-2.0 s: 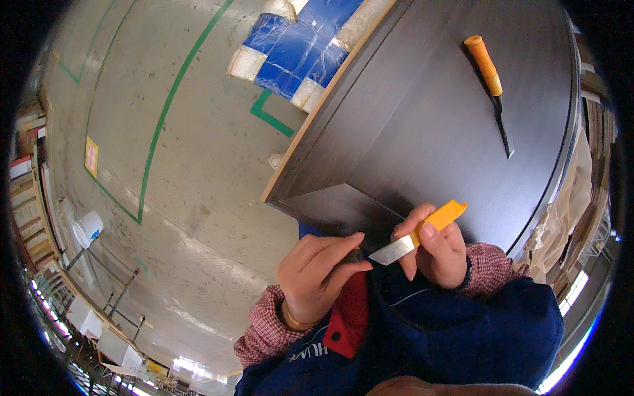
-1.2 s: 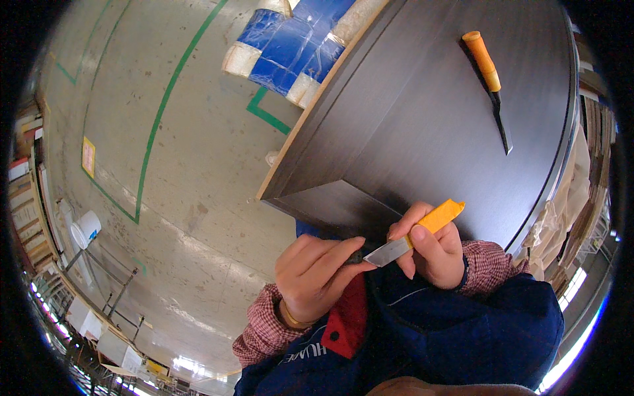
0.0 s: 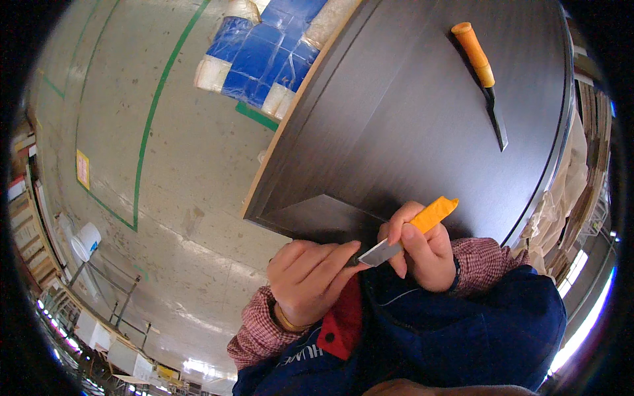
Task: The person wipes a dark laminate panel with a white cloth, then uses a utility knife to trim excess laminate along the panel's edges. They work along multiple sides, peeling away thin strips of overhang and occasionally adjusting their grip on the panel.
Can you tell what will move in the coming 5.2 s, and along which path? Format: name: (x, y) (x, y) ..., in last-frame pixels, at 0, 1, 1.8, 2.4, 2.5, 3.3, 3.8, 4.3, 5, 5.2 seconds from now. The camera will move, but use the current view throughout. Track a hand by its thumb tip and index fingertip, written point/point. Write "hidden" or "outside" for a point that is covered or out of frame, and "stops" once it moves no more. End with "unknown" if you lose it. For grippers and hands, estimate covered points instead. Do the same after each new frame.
utility blade with yellow taped handle: (412, 229) (417, 233) (428, 236) (442, 262) (441, 260) (435, 228) (411, 228) (411, 233) (417, 230) (419, 230)
black filler stick: (350, 260) (353, 259) (349, 267) (337, 266) (335, 265) (319, 263) (321, 256) (315, 248) hidden hidden
left hand: (356, 263)/(352, 242) (358, 262)/(354, 241) (364, 273)/(359, 246) (361, 273)/(366, 243) (360, 272)/(367, 245) (352, 253)/(351, 227) (355, 255)/(350, 226) (354, 250)/(352, 230) (360, 257)/(352, 242) (364, 258)/(355, 242)
right hand: (407, 226)/(392, 239) (400, 241)/(390, 242) (407, 251)/(390, 254) (411, 284)/(391, 283) (410, 281)/(391, 281) (430, 233)/(407, 231) (401, 238)/(372, 232) (387, 243)/(376, 233) (390, 247)/(381, 237) (392, 247)/(383, 237)

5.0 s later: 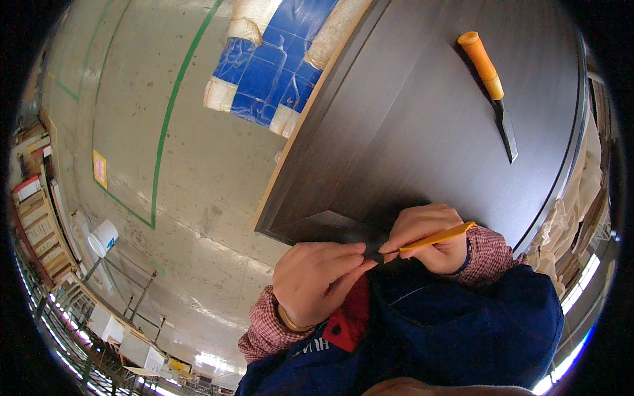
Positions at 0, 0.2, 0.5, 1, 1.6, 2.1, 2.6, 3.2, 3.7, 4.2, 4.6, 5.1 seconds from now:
utility blade with yellow taped handle: (419, 244) (421, 244) (419, 242) (421, 246) (418, 254) (411, 258) (403, 266) (399, 262) (398, 258) (412, 221) (402, 218) (412, 198)
black filler stick: hidden hidden hidden hidden (322, 259) (319, 258) (313, 257) (305, 257) (297, 255) (375, 157) (446, 54) (432, 65)
left hand: (364, 266)/(356, 254) (368, 267)/(359, 253) (366, 264)/(357, 254) (367, 263)/(352, 254) (365, 263)/(353, 242) (357, 258)/(353, 236) (352, 252)/(346, 226) (347, 247)/(348, 223) (338, 246)/(333, 222) (343, 87)/(362, 35) (422, 34)/(425, 13) (344, 244)/(356, 225)
right hand: (393, 258)/(384, 249) (394, 259)/(385, 249) (395, 258)/(385, 249) (395, 261)/(386, 252) (393, 264)/(382, 254) (387, 264)/(377, 252) (386, 265)/(374, 249) (383, 262)/(371, 245) (378, 254)/(374, 240) (384, 232)/(381, 225) (380, 233)/(374, 224) (393, 207)/(385, 207)

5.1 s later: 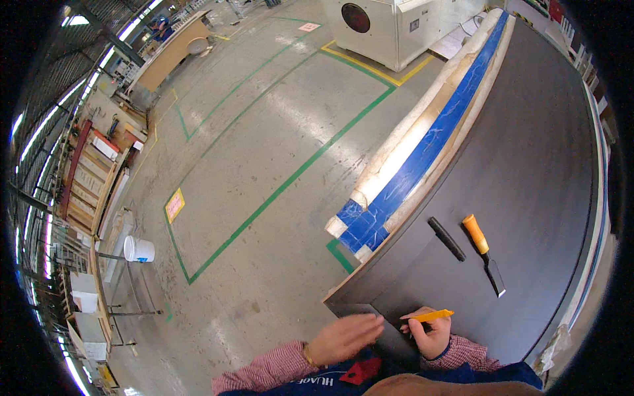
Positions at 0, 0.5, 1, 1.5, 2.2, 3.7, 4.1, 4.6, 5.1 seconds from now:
utility blade with yellow taped handle: (425, 317) (434, 319) (413, 331) (408, 334) (406, 332) (399, 323) (399, 327) stops
left hand: (370, 338)/(383, 324) (370, 351)/(377, 326) (366, 351)/(374, 335) (366, 349)/(375, 335) (374, 347)/(378, 330) (365, 344)/(363, 323) stops
right hand: (410, 320)/(406, 321) (417, 322)/(410, 321) (398, 330)/(395, 321) (396, 332)/(392, 321) (392, 330)/(389, 319) (383, 323)/(380, 309) stops

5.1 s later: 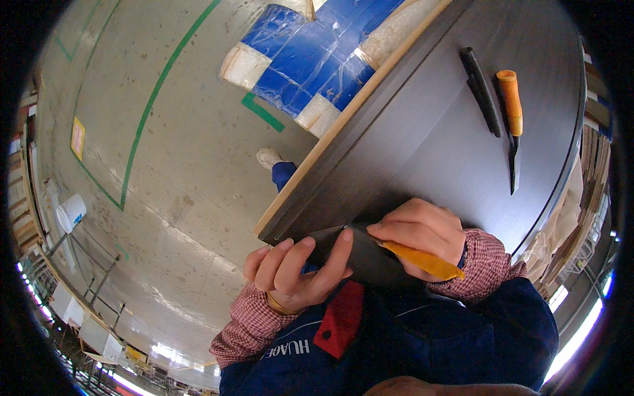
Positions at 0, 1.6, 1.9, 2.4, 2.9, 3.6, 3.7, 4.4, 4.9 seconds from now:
left hand: (352, 270)/(341, 238) (350, 265)/(346, 239) (349, 265)/(347, 238) (349, 264)/(348, 239) (350, 263)/(348, 239) (341, 263)/(345, 241) stops

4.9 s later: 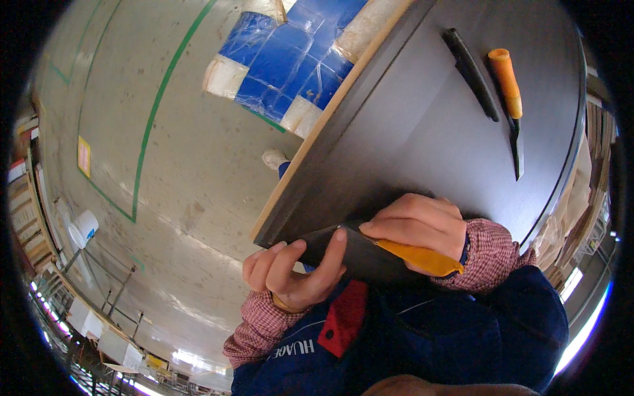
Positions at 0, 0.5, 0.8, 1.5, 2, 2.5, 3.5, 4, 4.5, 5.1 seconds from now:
left hand: (340, 262)/(342, 239) (348, 263)/(342, 239) (345, 261)/(339, 240) (340, 266)/(332, 242) (340, 264)/(334, 241) (330, 252)/(337, 241) (339, 258)/(340, 239) unknown
right hand: (383, 252)/(367, 224) (386, 249)/(372, 226) (384, 245)/(370, 229) (373, 239)/(363, 229) (378, 245)/(362, 228) (382, 248)/(365, 224) (380, 249)/(365, 224) (381, 251)/(364, 225) (380, 250)/(363, 226) (380, 242)/(367, 225)

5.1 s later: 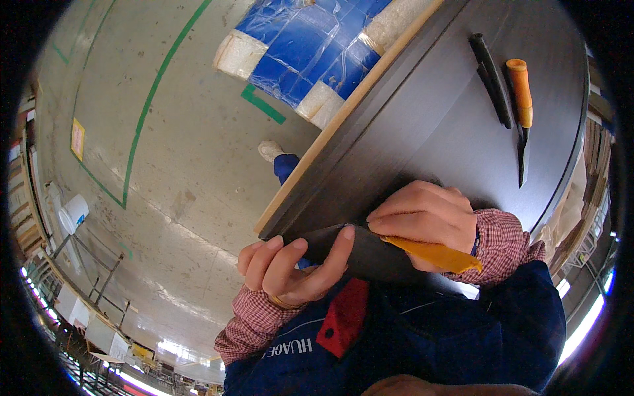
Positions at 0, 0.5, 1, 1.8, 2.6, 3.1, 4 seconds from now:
utility blade with yellow taped handle: (414, 248) (414, 251) (410, 257) (411, 252) (438, 219) (424, 216) (405, 237)
left hand: (339, 250)/(348, 238) (340, 248)/(350, 238) (338, 247)/(347, 236) (337, 249)/(347, 239) (320, 239)/(243, 205) (304, 217)/(203, 195) (301, 219)/(197, 211)
right hand: (386, 243)/(375, 224) (385, 243)/(373, 227) (387, 247)/(376, 222) (386, 248)/(377, 222) (414, 217)/(406, 208) (407, 211)/(382, 205) (408, 226)/(378, 218)

